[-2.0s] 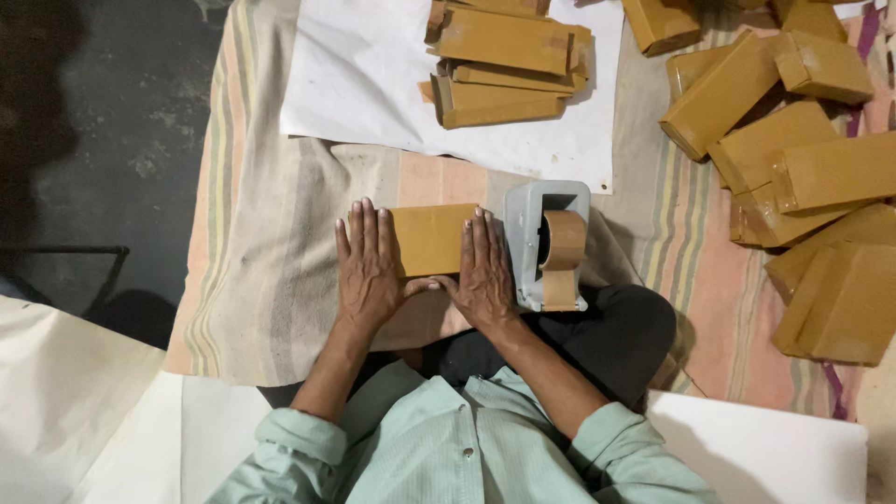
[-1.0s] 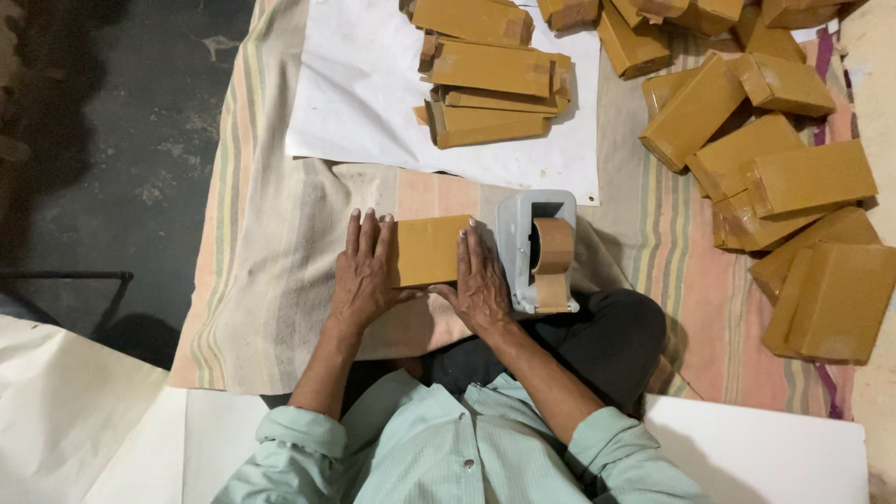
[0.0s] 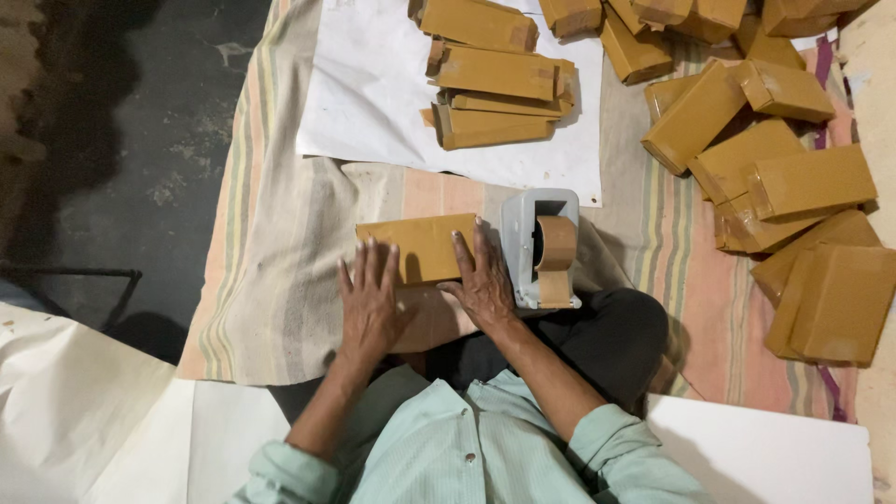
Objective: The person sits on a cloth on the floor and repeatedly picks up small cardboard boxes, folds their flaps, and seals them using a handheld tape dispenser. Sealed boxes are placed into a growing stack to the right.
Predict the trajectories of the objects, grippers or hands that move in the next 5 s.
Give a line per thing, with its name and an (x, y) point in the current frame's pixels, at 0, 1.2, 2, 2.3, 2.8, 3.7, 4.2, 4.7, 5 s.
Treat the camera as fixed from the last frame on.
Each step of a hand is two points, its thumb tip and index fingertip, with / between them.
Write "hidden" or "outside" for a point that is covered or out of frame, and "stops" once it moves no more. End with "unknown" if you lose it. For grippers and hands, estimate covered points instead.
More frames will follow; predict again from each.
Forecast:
sealed brown cardboard box: (419, 249) (664, 183) (726, 150) stops
left hand: (418, 313)/(394, 243) (405, 324)/(376, 281) (407, 325)/(407, 316) (411, 328)/(410, 318) (415, 325)/(412, 318) (434, 321)/(427, 319) stops
right hand: (441, 288)/(459, 232) (703, 241)/(673, 237) (470, 350)/(466, 355) (462, 337)/(459, 342) (459, 334)/(458, 338) stops

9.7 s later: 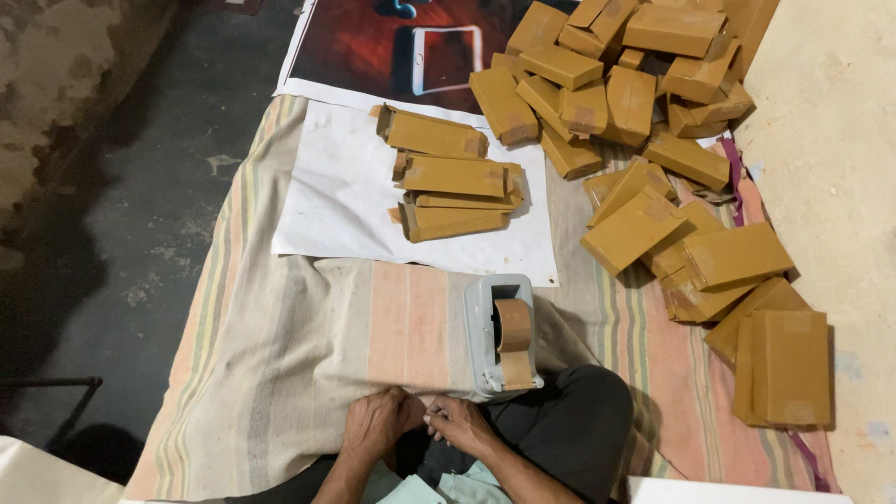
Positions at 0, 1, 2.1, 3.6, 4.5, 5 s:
brown cardboard box with end flaps: (463, 203) (463, 203) (463, 203) (392, 347) (407, 410) (425, 417)
left hand: (407, 403)/(400, 402) (409, 404)/(401, 405) (436, 255)/(439, 245) (369, 355)/(349, 338) (375, 338)/(374, 343) (393, 355)/(385, 346)
right hand: (427, 418)/(429, 420) (419, 423)/(419, 419) (412, 452)/(417, 470) (436, 398)/(441, 374) (422, 415)/(438, 376) (432, 380)/(446, 362)

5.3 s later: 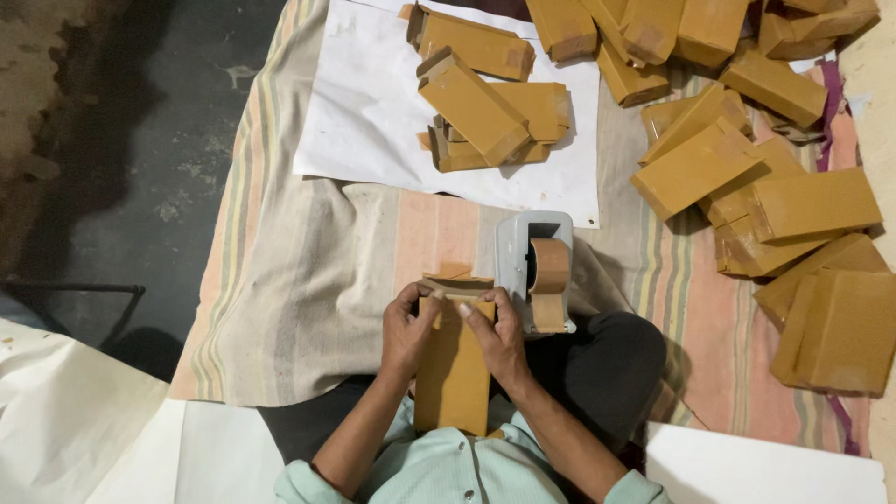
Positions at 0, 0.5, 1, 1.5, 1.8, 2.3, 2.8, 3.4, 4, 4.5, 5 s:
brown cardboard box with end flaps: (455, 358) (454, 355) (455, 358) (461, 359) (450, 359) (459, 363) (463, 354) (425, 356) (429, 359) (427, 354) (453, 335)
strip of brown tape: hidden hidden hidden hidden hidden hidden hidden hidden (550, 358) (518, 379) (488, 342)
left hand: (437, 290)/(436, 302) (440, 294)/(441, 283) (448, 289)/(463, 299) (447, 294)/(447, 270) (436, 280)/(449, 282) (461, 306)/(461, 299) (469, 306)/(465, 289) (491, 345)/(523, 308) (492, 347)/(525, 309) (492, 337)/(521, 300) (466, 342)/(424, 283)
right hand: (464, 308)/(478, 306) (476, 296)/(481, 282) (494, 300)/(478, 298) (487, 298)/(485, 292) (475, 298)/(468, 287) (481, 308)/(468, 303) (570, 305)/(573, 296) (542, 304)/(538, 318) (555, 348)/(544, 360) (517, 368)/(520, 375) (497, 330)/(478, 339)

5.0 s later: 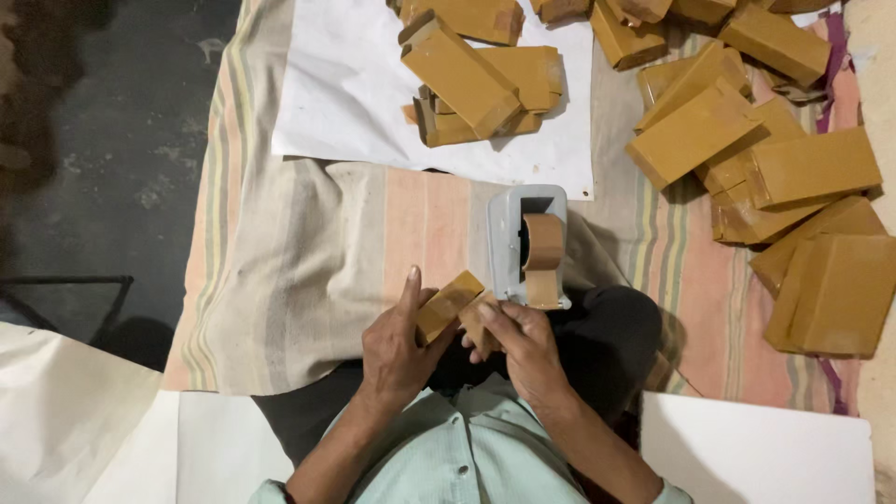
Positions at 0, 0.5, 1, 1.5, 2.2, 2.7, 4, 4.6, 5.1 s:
brown cardboard box with end flaps: (441, 319) (430, 323) (396, 328) (397, 338) (382, 304) (434, 322) (450, 332) (445, 335) (444, 336)
strip of brown tape: (479, 322) (452, 325) hidden hidden hidden hidden hidden hidden hidden
left hand: (456, 323)/(408, 266) (437, 333)/(420, 294) (396, 341)/(414, 291) (374, 323)/(383, 288) (340, 241)/(341, 255) (366, 274)/(404, 263) (436, 297)/(404, 265) (417, 278)/(414, 289) (433, 259)/(406, 265)
right hand: (487, 310)/(468, 319) (438, 313)/(449, 337) (412, 361)/(432, 354) (417, 369)/(420, 329) (476, 314)/(457, 285) (451, 307)/(451, 296) (477, 272)/(471, 271) (477, 279)/(469, 271) (466, 282)/(456, 260)

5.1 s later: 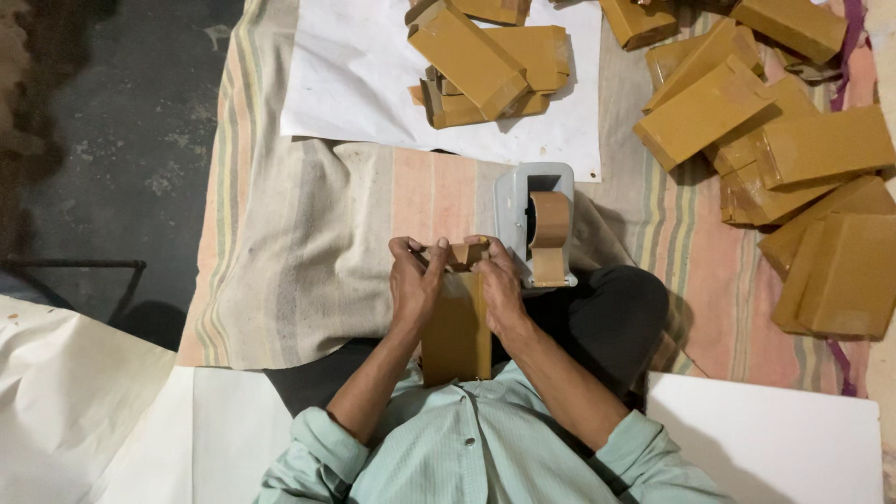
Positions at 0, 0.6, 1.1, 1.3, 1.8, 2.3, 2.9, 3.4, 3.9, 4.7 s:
brown cardboard box with end flaps: (455, 316) (454, 319) (448, 319) (419, 256) (405, 217) (408, 217) (411, 215) stops
left hand: (443, 240)/(417, 247) (442, 262)/(446, 261) (444, 278)/(448, 255) (373, 214)/(372, 201) (366, 211)/(343, 195) (395, 195)/(366, 175) (419, 187)/(386, 188) (408, 189)/(382, 177) (418, 206)/(393, 172) (424, 198)/(402, 182)
right hand: (476, 263)/(467, 242) (477, 262)/(463, 259) (464, 267)/(460, 250) (466, 283)/(486, 241) (444, 213)/(454, 176) (432, 216)/(454, 175) (428, 211)/(438, 174) (429, 213)/(438, 175) (428, 206)/(438, 174) (433, 212)/(447, 177)

